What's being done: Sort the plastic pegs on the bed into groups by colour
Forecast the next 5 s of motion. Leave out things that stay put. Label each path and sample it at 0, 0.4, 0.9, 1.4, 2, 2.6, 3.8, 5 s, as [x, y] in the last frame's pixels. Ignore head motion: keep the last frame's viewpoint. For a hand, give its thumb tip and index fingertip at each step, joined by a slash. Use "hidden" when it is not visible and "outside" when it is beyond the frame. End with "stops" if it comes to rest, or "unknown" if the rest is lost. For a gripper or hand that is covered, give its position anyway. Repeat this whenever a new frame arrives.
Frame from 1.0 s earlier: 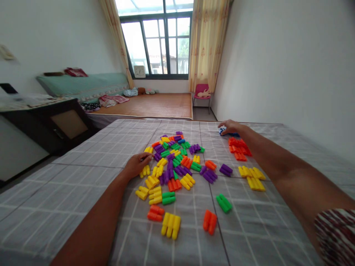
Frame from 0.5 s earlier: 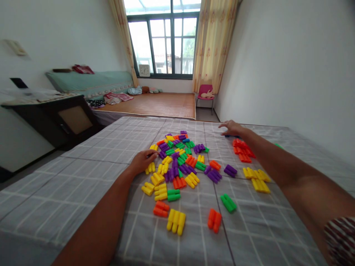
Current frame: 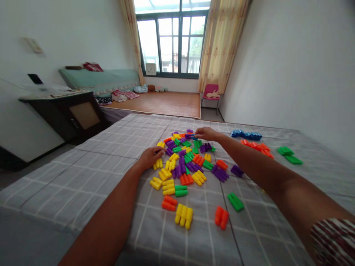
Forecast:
blue peg block: [192, 137] [212, 140] [216, 137] [216, 141] [243, 128] [248, 131] hidden hidden
left hand: [164, 152]/[166, 152] [165, 152]/[166, 152] [165, 151]/[165, 151] [165, 151]/[165, 151] [165, 151]/[164, 151] [164, 151]/[163, 151] [164, 155]/[167, 154] [191, 163]/[198, 162]
right hand: [196, 138]/[196, 137] [212, 138]/[213, 136] [217, 141]/[212, 137] [218, 145]/[214, 140] [242, 130]/[239, 127] [249, 134]/[244, 130] [205, 155]/[198, 148] [229, 169]/[221, 165]

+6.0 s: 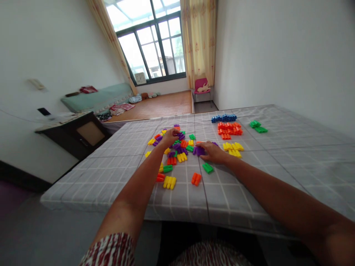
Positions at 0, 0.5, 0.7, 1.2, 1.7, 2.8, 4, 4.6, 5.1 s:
purple peg block: [181, 136] [184, 141] [189, 144] [208, 133] [266, 140] [275, 145] stops
small yellow peg block: [191, 143] [191, 143] [191, 143] [191, 143] [191, 143] [191, 143] [204, 134] [245, 147] [245, 145]
left hand: [178, 139]/[180, 134] [184, 144]/[184, 140] [189, 145]/[188, 141] [187, 141]/[191, 139] [163, 132]/[166, 130] [154, 143]/[158, 142] stops
right hand: [202, 157]/[194, 148] [199, 152]/[200, 148] [199, 147]/[198, 143] [207, 138]/[211, 132] [263, 139]/[270, 140] [214, 142]/[213, 140] [206, 134]/[202, 131] [243, 144]/[246, 144] [244, 138]/[249, 144]

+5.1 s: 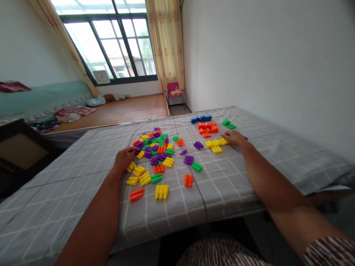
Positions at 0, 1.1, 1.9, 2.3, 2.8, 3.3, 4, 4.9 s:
yellow peg block: [139, 171] [139, 173] [222, 134] [222, 141] [222, 137] [225, 137] stops
yellow peg block: [131, 166] [131, 170] [138, 158] [184, 141] [210, 140] [210, 141] [206, 137] [209, 141]
left hand: [135, 152]/[139, 150] [129, 172]/[136, 162] [138, 163]/[141, 156] [187, 144]/[187, 137] [214, 143]/[211, 137] [209, 147]/[211, 139] [205, 142]/[205, 134] [210, 146]/[208, 138]
right hand: [221, 135]/[225, 139] [144, 169]/[145, 164] [222, 133]/[222, 132] [222, 139]/[222, 137] [221, 138]/[219, 136] [222, 142]/[218, 136] [226, 139]/[223, 134] [225, 140]/[225, 135]

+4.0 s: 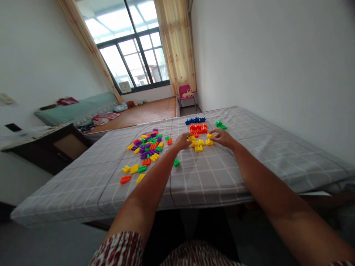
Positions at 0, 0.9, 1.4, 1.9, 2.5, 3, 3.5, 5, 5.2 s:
yellow three-peg block: [154, 157] [154, 157] [154, 157] [154, 157] [154, 157] [161, 155] [166, 151] stops
right hand: [210, 140]/[209, 135] [209, 141]/[211, 136] [210, 146]/[210, 140] [211, 147]/[206, 137] [169, 151]/[166, 149] [164, 157]/[159, 155] [167, 150]/[164, 150] [168, 141]/[168, 138] [165, 141]/[165, 140]

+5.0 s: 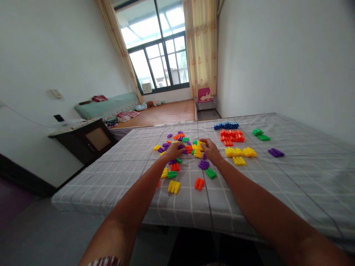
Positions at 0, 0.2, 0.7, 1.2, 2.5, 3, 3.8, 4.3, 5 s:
yellow peg block: [198, 146] [197, 148] [254, 153] [247, 161] hidden hidden [245, 161] hidden hidden
yellow three-peg block: [198, 154] [198, 154] [198, 154] [198, 154] [203, 158] [207, 157] [255, 159] stops
left hand: [185, 150]/[186, 149] [176, 154]/[180, 150] [158, 148]/[159, 146] [154, 150]/[157, 149] [163, 154]/[165, 152] stops
right hand: [199, 145]/[198, 142] [198, 145]/[196, 143] [248, 158]/[243, 150] [252, 167]/[253, 163] [205, 154]/[205, 154] [210, 162]/[205, 154] [259, 165]/[255, 160] [195, 154]/[193, 155] [177, 142]/[175, 140]

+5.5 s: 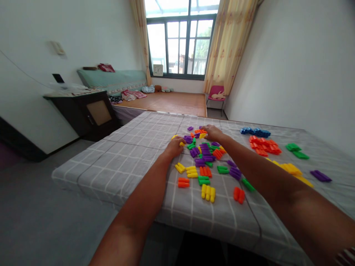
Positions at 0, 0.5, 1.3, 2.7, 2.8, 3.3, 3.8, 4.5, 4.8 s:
yellow peg block: [203, 136] [203, 146] [221, 147] [296, 160] [299, 163] [290, 165] [291, 172] hidden hidden
yellow peg block: [182, 144] [182, 145] [181, 144] [271, 159] [275, 164] [274, 170] [270, 170] hidden hidden
left hand: [180, 147]/[186, 145] [181, 147]/[187, 145] [182, 146]/[185, 143] [268, 161]/[269, 160] [278, 168]/[280, 167] [275, 177]/[279, 171] [272, 175]/[276, 172] [181, 149]/[183, 147] [180, 150]/[183, 148]
right hand: [203, 138]/[199, 133] [209, 153]/[203, 151] [221, 149]/[219, 145] [303, 161]/[299, 157] [304, 166]/[299, 161] [293, 174]/[293, 170] [295, 177]/[291, 173] [233, 175]/[228, 172] [191, 177]/[186, 169]

